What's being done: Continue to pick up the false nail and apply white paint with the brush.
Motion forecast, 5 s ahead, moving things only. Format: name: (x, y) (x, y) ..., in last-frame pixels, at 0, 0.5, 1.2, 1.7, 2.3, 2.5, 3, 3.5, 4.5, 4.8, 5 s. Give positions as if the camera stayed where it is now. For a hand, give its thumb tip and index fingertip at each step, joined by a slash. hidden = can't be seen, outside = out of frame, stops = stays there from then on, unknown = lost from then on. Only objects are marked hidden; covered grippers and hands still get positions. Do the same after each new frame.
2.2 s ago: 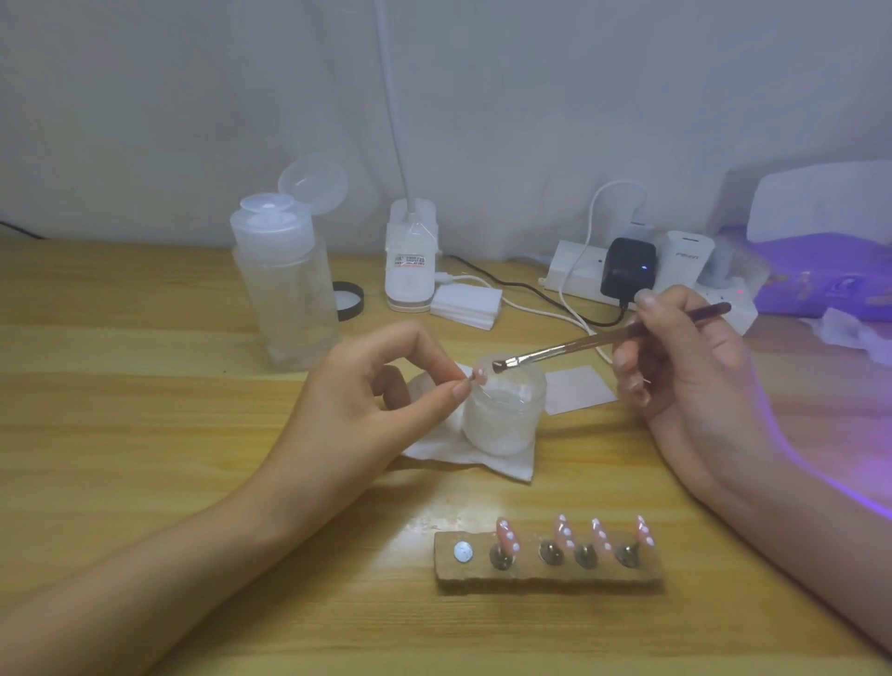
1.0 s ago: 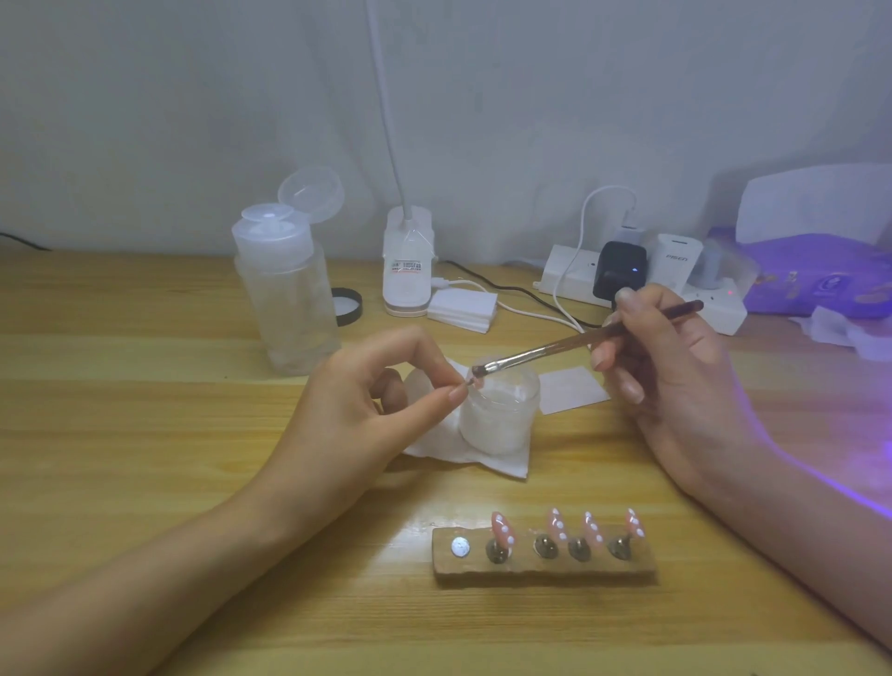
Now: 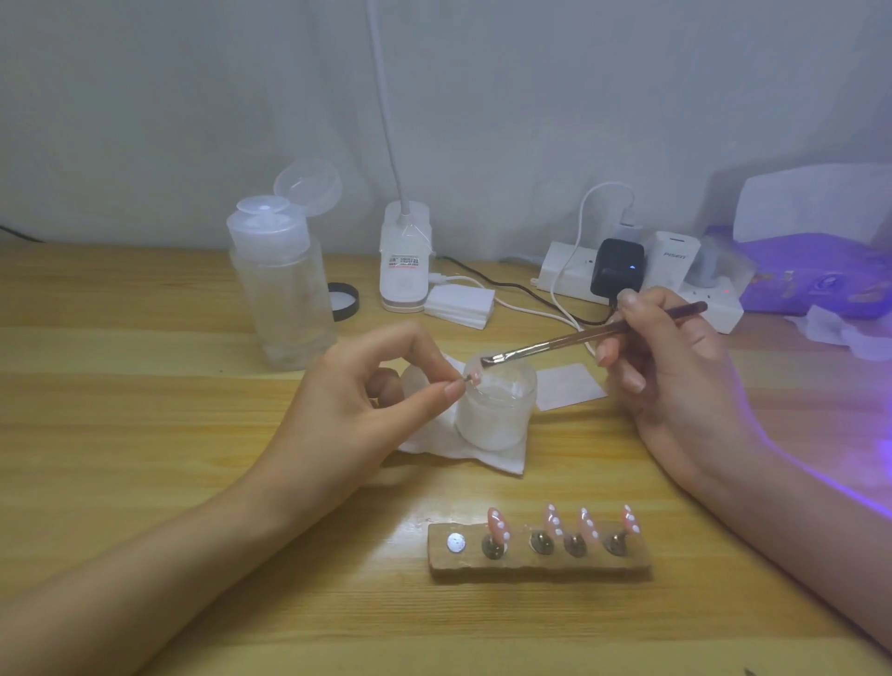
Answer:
left hand: (468, 386)/(444, 399) (474, 392)/(452, 403) (478, 403)/(456, 402) (479, 399)/(456, 398) (475, 397)/(455, 399) (479, 399)/(455, 399) (474, 398)/(454, 398) (484, 401)/(455, 399) (470, 385)/(446, 395) stops
right hand: (623, 285)/(633, 322) (621, 290)/(630, 324) (616, 282)/(626, 322) (625, 280)/(635, 320) (631, 277)/(645, 318) (623, 291)/(643, 328) (615, 289)/(635, 327) (629, 285)/(637, 323) (626, 288)/(623, 325) (624, 287)/(616, 325) (629, 285)/(621, 320)

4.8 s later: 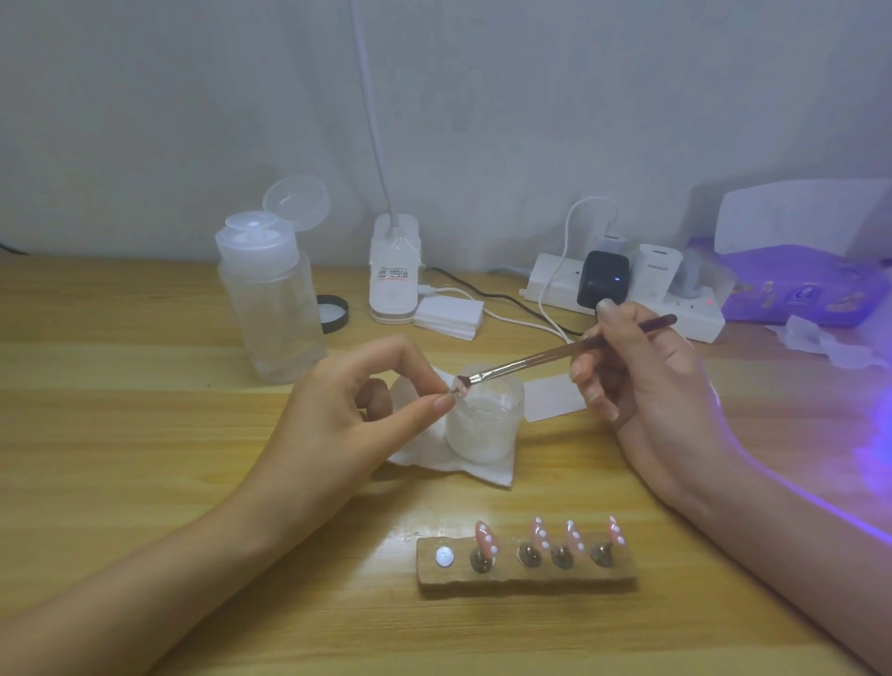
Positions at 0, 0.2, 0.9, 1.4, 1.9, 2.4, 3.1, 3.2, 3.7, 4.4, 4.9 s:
brown-handled nail brush: (567, 350) (568, 350) (571, 351) (564, 350) (571, 348) (572, 346) (568, 351) (573, 354) (574, 347) (586, 350) (560, 341)
left hand: (457, 398)/(431, 412) (458, 400)/(432, 415) (460, 400)/(432, 416) (454, 399)/(431, 413) (455, 402)/(432, 416) (465, 404)/(435, 416) (466, 414)/(439, 418) (466, 414)/(440, 418) (465, 412)/(438, 417) (459, 405)/(438, 414) (461, 392)/(434, 396)
right hand: (608, 301)/(600, 338) (612, 299)/(606, 333) (604, 302)/(605, 339) (605, 303)/(597, 337) (614, 299)/(605, 334) (612, 302)/(603, 336) (609, 302)/(602, 337) (605, 304)/(606, 339) (617, 300)/(608, 335) (618, 295)/(621, 337) (550, 290)/(573, 337)

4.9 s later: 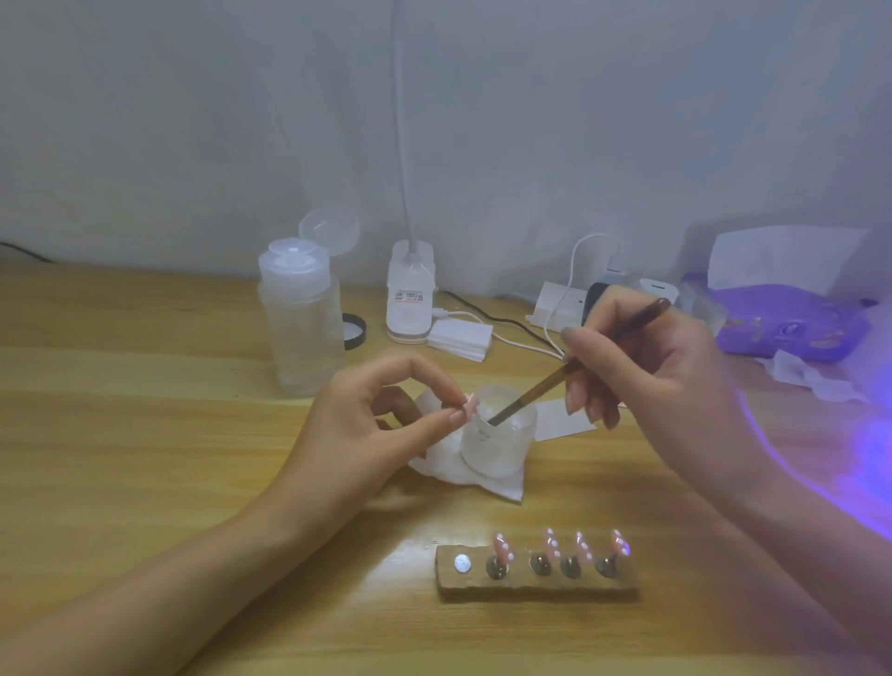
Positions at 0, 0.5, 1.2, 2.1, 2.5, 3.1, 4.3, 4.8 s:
brown-handled nail brush: (571, 368) (584, 357) (589, 377) (614, 368) (577, 378) (577, 377) (595, 377) (589, 372)
left hand: (480, 411)/(456, 414) (475, 411)/(455, 410) (457, 409)/(449, 405) (468, 422)/(458, 416) (474, 420)/(456, 421) (485, 419)/(459, 420) (471, 412)/(458, 414) (477, 417)/(460, 416)
right hand: (565, 322)/(583, 365) (602, 298)/(603, 339) (619, 339)/(621, 369) (655, 321)/(654, 359) (619, 336)/(614, 370) (625, 329)/(619, 364) (635, 330)/(633, 365) (633, 325)/(628, 363)

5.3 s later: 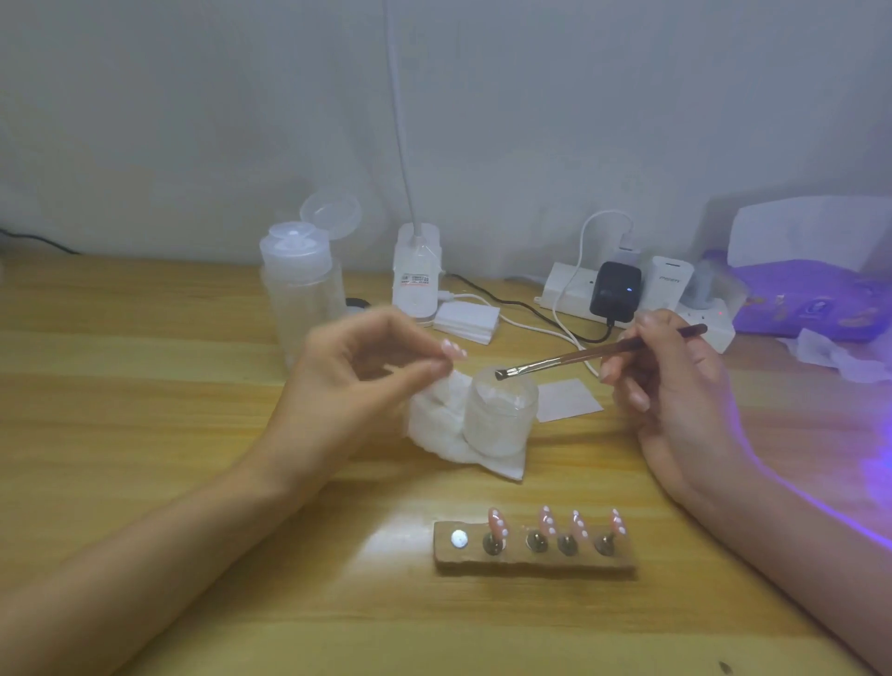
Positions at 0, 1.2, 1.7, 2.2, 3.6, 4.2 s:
brown-handled nail brush: (601, 351) (603, 356) (608, 355) (606, 356) (569, 352) (598, 337)
pink dotted false nail on metal stand: (453, 350) (459, 525) (415, 513) (420, 524) stops
pink dotted false nail on metal stand: (496, 531) (496, 531) (452, 517) (456, 525) (439, 376) (449, 344)
cardboard nail holder strip: (534, 545) (534, 545) (491, 535) (497, 544) stops
left hand: (451, 366)/(444, 357) (478, 565)/(480, 522) (444, 559)/(455, 519) (455, 560)/(462, 532) (461, 411)/(438, 395) (449, 352)/(454, 351)
right hand: (639, 308)/(637, 338) (634, 310)/(633, 343) (640, 310)/(638, 340) (636, 311)/(638, 343) (572, 304)/(584, 345) (624, 274)/(626, 320)

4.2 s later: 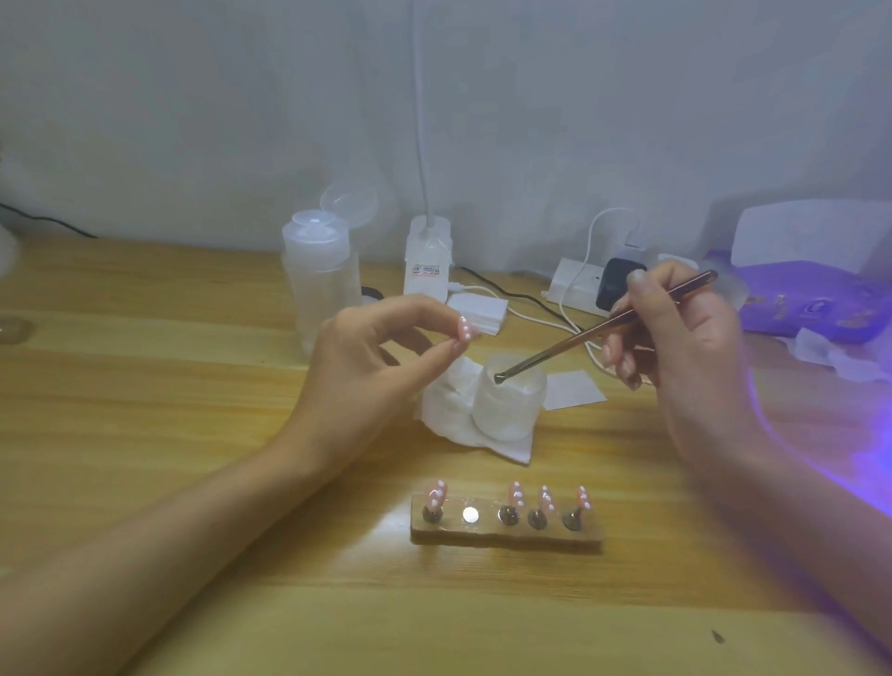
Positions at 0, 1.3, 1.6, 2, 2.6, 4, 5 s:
brown-handled nail brush: (606, 328) (607, 339) (598, 342) stops
pink dotted false nail on metal stand: (464, 330) (484, 365) (487, 369) stops
left hand: (464, 338)/(469, 337) (471, 375)/(473, 371) (472, 379)/(472, 382) (469, 381)/(471, 381) (471, 380)/(472, 380) (468, 378)/(473, 380) (471, 381)/(469, 390)
right hand: (633, 268)/(633, 312) (651, 300)/(634, 329) (642, 300)/(630, 331) stops

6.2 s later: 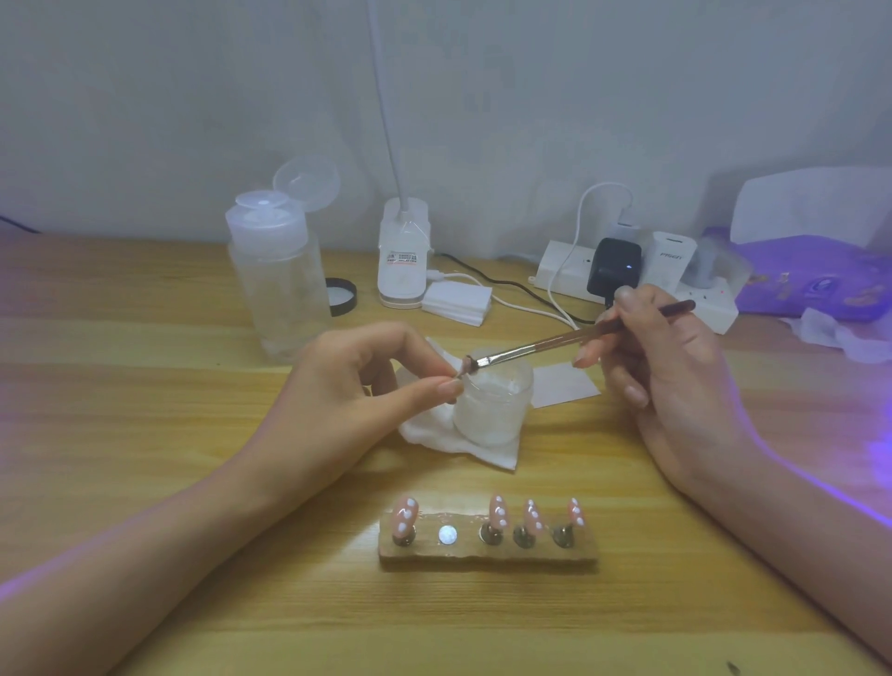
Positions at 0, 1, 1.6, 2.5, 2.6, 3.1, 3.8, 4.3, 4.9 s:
brown-handled nail brush: (581, 334) (585, 340) (595, 336) (583, 338) (587, 333) (583, 338) (585, 339) (603, 336) (659, 334)
right hand: (624, 281)/(619, 319) (620, 288)/(620, 325) (634, 284)/(633, 322) (622, 284)/(616, 321) (628, 281)/(623, 318) (620, 287)/(613, 322) (629, 286)/(622, 320) (637, 284)/(641, 319) (689, 305)/(688, 300)

